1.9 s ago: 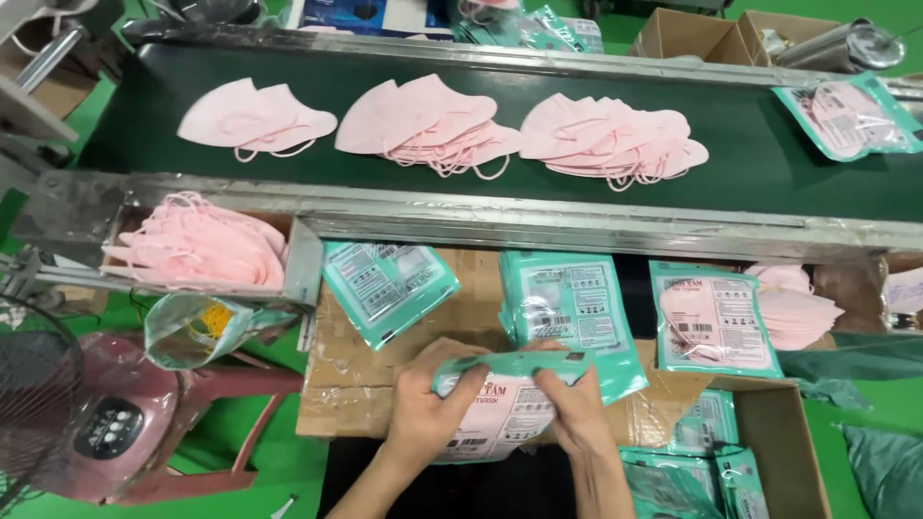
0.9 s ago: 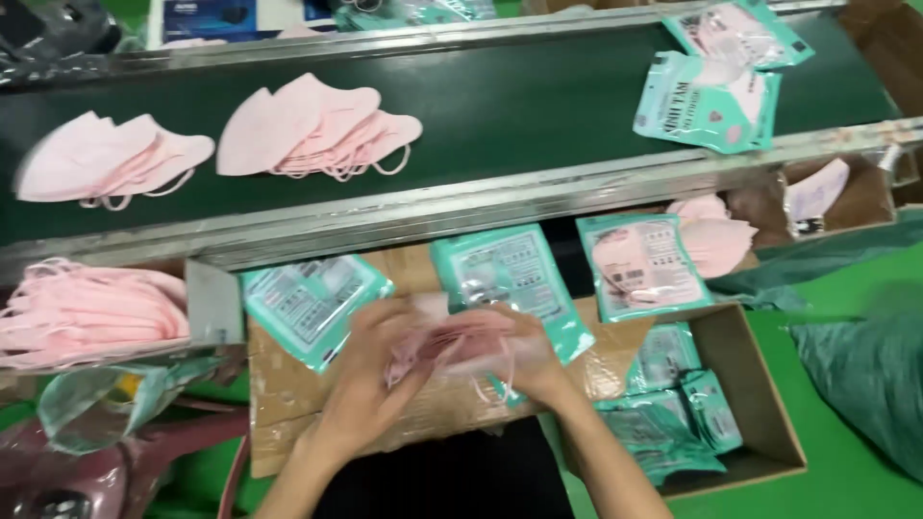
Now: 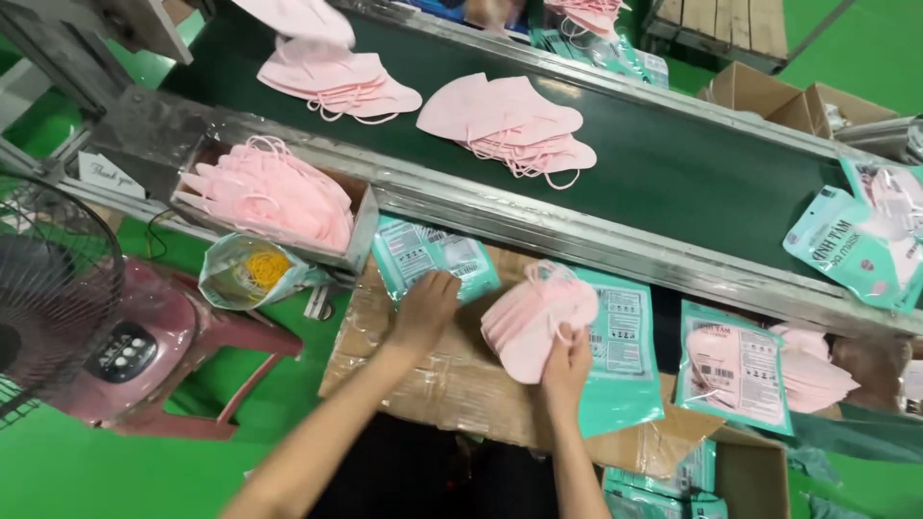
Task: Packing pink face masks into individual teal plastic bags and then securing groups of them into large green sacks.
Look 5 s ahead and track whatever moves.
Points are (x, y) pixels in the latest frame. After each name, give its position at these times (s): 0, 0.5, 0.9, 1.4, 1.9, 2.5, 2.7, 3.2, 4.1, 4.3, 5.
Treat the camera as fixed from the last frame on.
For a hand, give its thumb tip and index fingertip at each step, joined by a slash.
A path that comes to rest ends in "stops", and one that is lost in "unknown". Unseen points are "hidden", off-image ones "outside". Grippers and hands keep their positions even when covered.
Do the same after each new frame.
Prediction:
teal mask pouch: (436, 262) (449, 271) (502, 287) (487, 314) (530, 345) (522, 407) (538, 414) (651, 374) (899, 243) stops
stack of pink masks: (537, 323) (490, 345) (512, 348) (501, 315) hidden hidden hidden hidden hidden hidden hidden
stack of pink masks: (508, 125) (508, 125) (508, 125) (508, 125) (508, 125) (508, 125) (508, 125) (508, 125) (513, 346) (502, 360) (508, 333)
left hand: (451, 305)/(456, 288) (454, 320)/(458, 305) (462, 342)/(420, 297) (512, 394)/(511, 372) (504, 361)/(508, 343) (509, 358)/(508, 350) (542, 380)/(537, 365) (684, 341)/(682, 326) (512, 383)/(501, 284) (502, 395)/(476, 302) (462, 326)/(470, 314)
right hand: (563, 326)/(554, 324) (510, 326)/(502, 325) (533, 340)/(538, 333) (529, 357)/(517, 350) (570, 361)/(597, 331) (566, 369)/(566, 362) (596, 380)/(583, 376) (687, 354)/(700, 350) (541, 373)/(571, 330) (515, 381)/(543, 320) (537, 326)/(534, 313)

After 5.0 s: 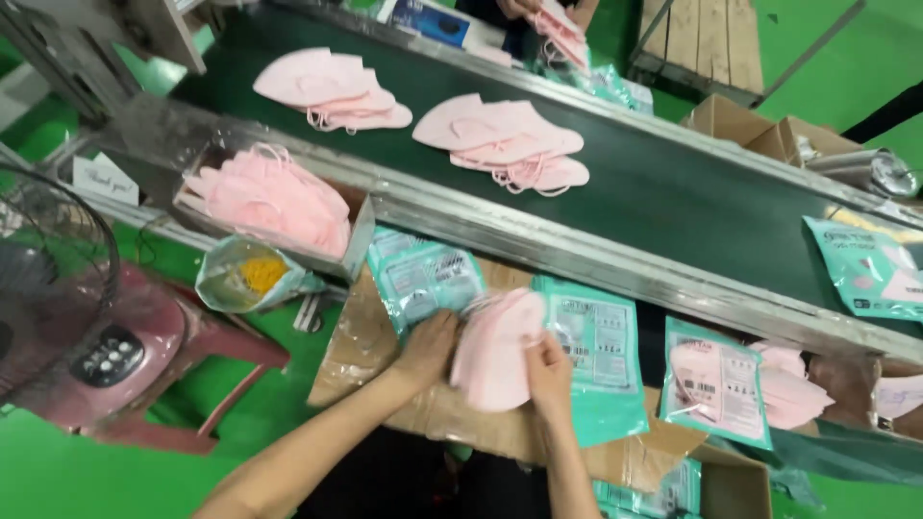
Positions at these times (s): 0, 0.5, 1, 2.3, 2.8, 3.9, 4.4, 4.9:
teal mask pouch: (430, 285) (472, 293) (457, 295) (520, 392) (864, 266) (824, 263) stops
stack of pink masks: (498, 347) (486, 371) (488, 346) (504, 406) hidden hidden hidden hidden
stack of pink masks: (500, 141) (500, 141) (500, 141) (500, 141) (617, 179) (492, 371) (495, 355) (486, 332)
left hand: (452, 339)/(461, 328) (464, 353)/(469, 347) (470, 359)/(457, 343) (487, 363)/(485, 353) (661, 251)/(658, 172) (487, 389)/(468, 314) (472, 376)/(451, 316) (454, 314)/(456, 307)
right hand: (526, 340)/(524, 328) (503, 356)/(517, 341) (519, 357)/(507, 338) (551, 369)/(553, 379) (805, 293)/(829, 297) (485, 393)/(513, 333) (518, 369)/(514, 355) (504, 323)/(505, 314)

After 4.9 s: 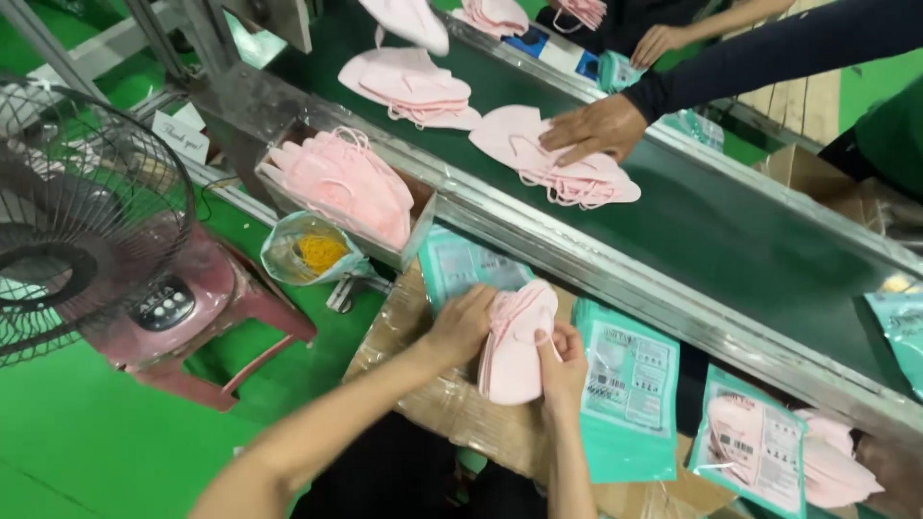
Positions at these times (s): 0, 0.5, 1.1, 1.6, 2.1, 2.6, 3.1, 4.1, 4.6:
teal mask pouch: (473, 271) (538, 307) (524, 327) (494, 380) (561, 436) (545, 452) (577, 435) (760, 282) (760, 282)
stack of pink masks: (516, 343) (534, 388) (532, 352) (539, 392) (548, 444) (539, 456) (563, 443) hidden hidden
stack of pink masks: (343, 185) (343, 185) (343, 185) (343, 185) (343, 185) (343, 185) (343, 185) (324, 182) (511, 294)
left hand: (492, 320)/(496, 313) (514, 395)/(517, 387) (516, 393)/(523, 374) (552, 410)/(558, 386) (533, 382)/(533, 369) (535, 392)/(537, 380) (577, 407)/(577, 389) (439, 354)/(442, 336) (435, 308)/(460, 283)
right hand: (539, 338)/(541, 329) (550, 371)/(565, 358) (549, 404)/(541, 391) (559, 419)/(571, 411) (633, 413)/(634, 406) (618, 416)/(619, 406) (604, 414)/(623, 394) (348, 212)/(363, 182) (532, 283)/(517, 266)

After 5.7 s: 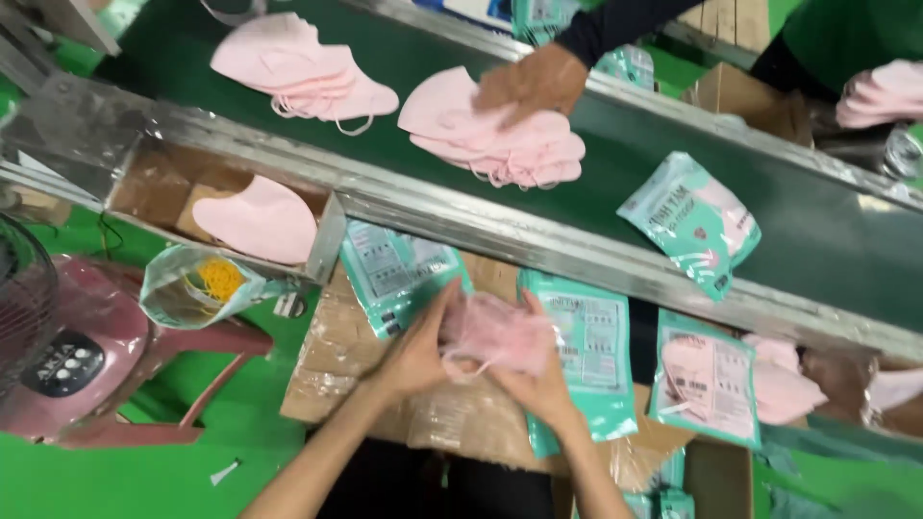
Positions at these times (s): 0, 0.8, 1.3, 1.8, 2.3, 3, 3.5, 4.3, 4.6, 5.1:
teal mask pouch: (404, 274) (404, 274) (406, 252) (449, 292) (447, 311) (432, 441) (508, 483) (606, 322) (681, 203) (681, 203)
stack of pink masks: (498, 334) (484, 335) (488, 308) (469, 363) (479, 360) (488, 428) (497, 489) (602, 342) (687, 207) (687, 207)
stack of empty teal pouches: (584, 353) (584, 353) (584, 353) (584, 353) (584, 353) (584, 353) (584, 353) (584, 353) (600, 368) (570, 365)
left hand: (475, 370)/(455, 281) (468, 364)/(452, 295) (434, 286)/(437, 276) (446, 347)/(454, 335) (444, 367)/(445, 344) (458, 448)/(463, 409) (465, 431)/(462, 424) (606, 280)/(588, 269) (582, 289)/(572, 238) (527, 378)/(509, 328)
right hand: (483, 365)/(485, 335) (506, 347)/(504, 321) (513, 300)/(503, 291) (484, 345)/(499, 334) (504, 381)/(504, 358) (482, 471)/(493, 444) (588, 470)/(594, 447) (620, 460)/(643, 441) (634, 417)/(647, 405) (604, 389)/(622, 383)

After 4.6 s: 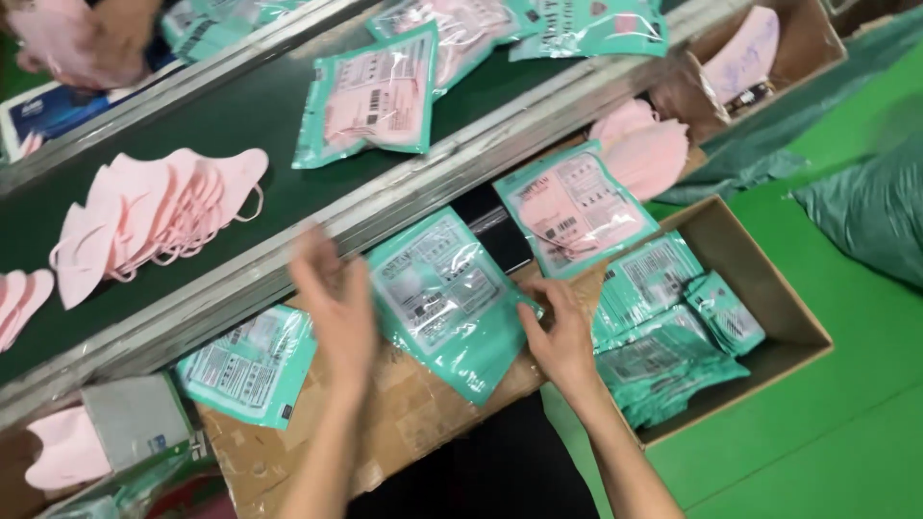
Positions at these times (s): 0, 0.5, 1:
stack of empty teal pouches: (450, 300) (445, 309) (452, 420)
left hand: (360, 260)/(312, 227) (419, 352)/(378, 322) (452, 393)/(459, 358)
right hand: (522, 306)/(528, 286) (491, 300)/(506, 279) (493, 374)/(466, 345)

